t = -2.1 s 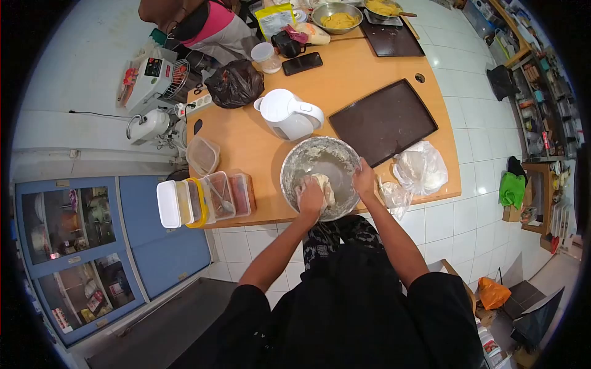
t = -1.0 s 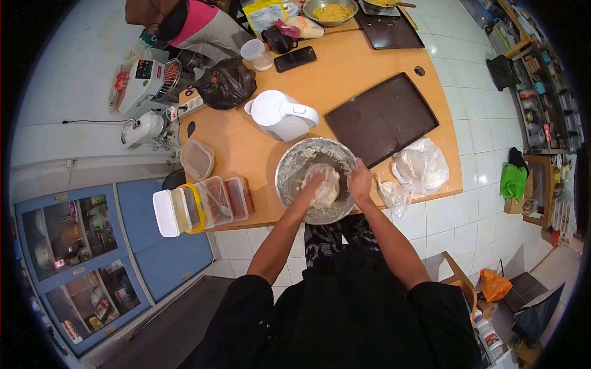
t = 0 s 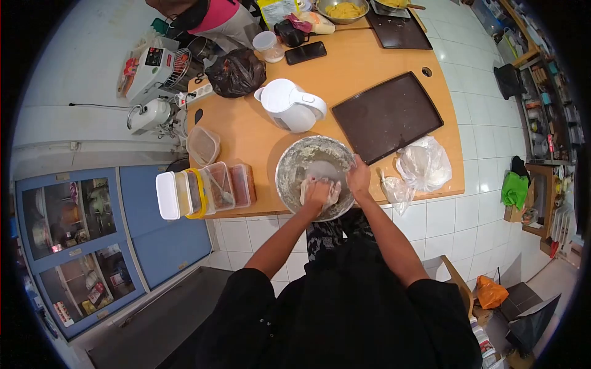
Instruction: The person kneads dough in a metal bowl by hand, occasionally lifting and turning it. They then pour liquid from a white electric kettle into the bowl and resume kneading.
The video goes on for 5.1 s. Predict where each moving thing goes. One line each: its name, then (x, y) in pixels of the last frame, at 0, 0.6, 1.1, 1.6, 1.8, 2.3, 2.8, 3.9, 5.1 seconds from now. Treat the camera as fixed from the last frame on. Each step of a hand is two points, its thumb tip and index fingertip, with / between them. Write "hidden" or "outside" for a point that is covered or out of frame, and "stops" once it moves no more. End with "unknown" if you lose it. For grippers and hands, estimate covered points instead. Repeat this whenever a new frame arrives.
lump of pale dough: (320, 192) (321, 179) (320, 188) (314, 196) (316, 199) (317, 190) (313, 180) (315, 181) (319, 185)
left hand: (336, 189)/(330, 186) (332, 155)/(329, 160) (329, 188)/(328, 181) (330, 185)/(324, 176) (329, 210)/(329, 193) (321, 184)/(322, 178) (313, 166)/(310, 163) (317, 182)/(307, 169) (336, 179)/(338, 171)

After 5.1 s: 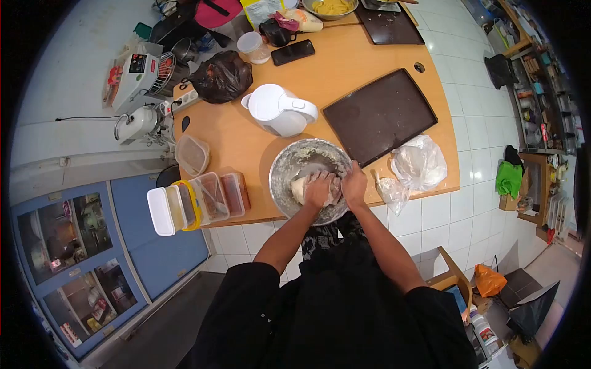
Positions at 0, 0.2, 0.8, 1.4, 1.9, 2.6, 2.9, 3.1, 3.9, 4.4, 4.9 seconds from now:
left hand: (331, 184)/(332, 175) (325, 162)/(322, 162) (315, 199)/(312, 195) (330, 192)/(328, 187) (322, 159)/(323, 164) (321, 193)/(313, 186) (329, 195)/(326, 187) (328, 176)/(324, 176) (312, 203)/(311, 193) (327, 200)/(327, 191) (305, 157)/(309, 158)
right hand: (349, 172)/(351, 167) (349, 170)/(351, 168) (346, 167)/(348, 163) (345, 168)/(347, 163) (345, 168)/(347, 163) (344, 167)/(347, 163) (344, 167)/(346, 162) (343, 166)/(346, 161) (341, 165)/(343, 160) (339, 165)/(341, 160) (337, 163)/(340, 159)

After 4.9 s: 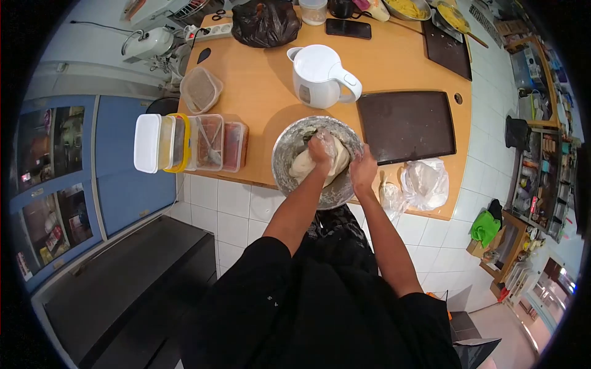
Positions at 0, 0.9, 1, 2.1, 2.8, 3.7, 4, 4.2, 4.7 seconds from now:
lump of pale dough: (319, 161) (307, 171) (308, 173) (310, 165) (309, 173) (317, 167) (304, 171) (311, 174) (311, 177)
left hand: (322, 133)/(324, 136) (323, 178)/(318, 167) (332, 172)/(320, 163) (327, 168)/(325, 166) (328, 167)/(322, 157) (336, 156)/(330, 156) (327, 185)/(322, 177) (320, 166)/(314, 162) (327, 176)/(324, 170)

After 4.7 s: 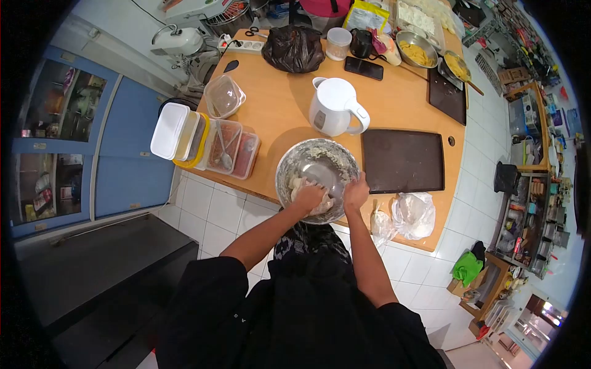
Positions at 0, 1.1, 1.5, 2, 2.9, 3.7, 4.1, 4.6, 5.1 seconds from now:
left hand: (326, 197)/(324, 191) (328, 197)/(328, 185) (319, 203)/(319, 189) (328, 205)/(327, 197) (332, 165)/(332, 159) (321, 189)/(320, 175) (329, 193)/(336, 186) (326, 189)/(326, 183) (324, 202)/(322, 192)

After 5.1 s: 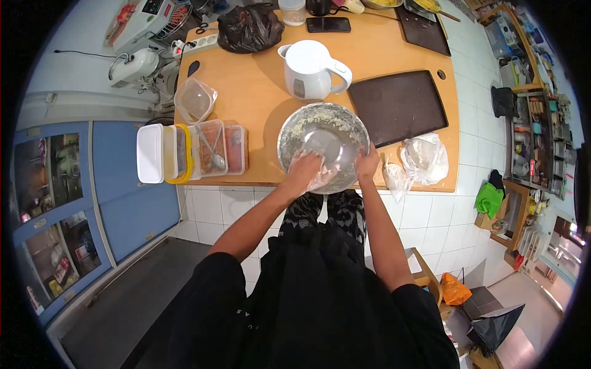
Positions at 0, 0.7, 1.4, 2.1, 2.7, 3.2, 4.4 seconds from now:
lump of pale dough: (311, 170) (320, 153) (306, 165) (316, 153) (314, 155) (301, 160) (313, 154)
left hand: (330, 172)/(326, 162) (338, 136)/(334, 138) (323, 163)/(313, 160) (342, 144)/(337, 146) (331, 142)/(334, 149) (290, 159)/(289, 149) (323, 133)/(321, 135)

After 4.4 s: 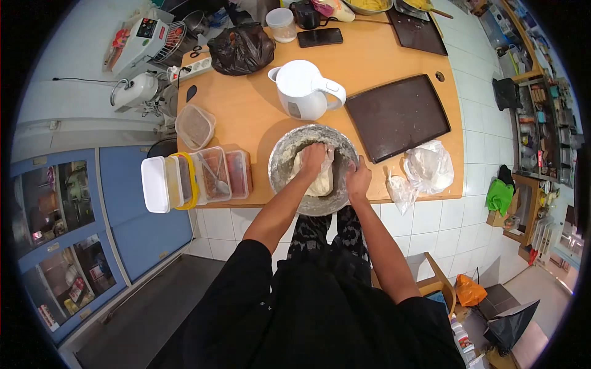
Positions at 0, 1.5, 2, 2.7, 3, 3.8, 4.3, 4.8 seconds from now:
lump of pale dough: (315, 173) (310, 184) (313, 185) (306, 188) (306, 189) (304, 195) (309, 177) (307, 188)
left hand: (323, 151)/(322, 153) (327, 170)/(322, 168) (313, 171)/(313, 160) (274, 188)/(263, 180) (277, 183)/(272, 178) (279, 177)/(274, 170) stops
right hand: (352, 163)/(357, 160) (348, 173)/(352, 170) (348, 175)/(355, 169) (295, 181)/(303, 166) (298, 179)/(304, 167) (295, 191)/(300, 185) (296, 153)/(304, 156) (305, 195)/(305, 187)

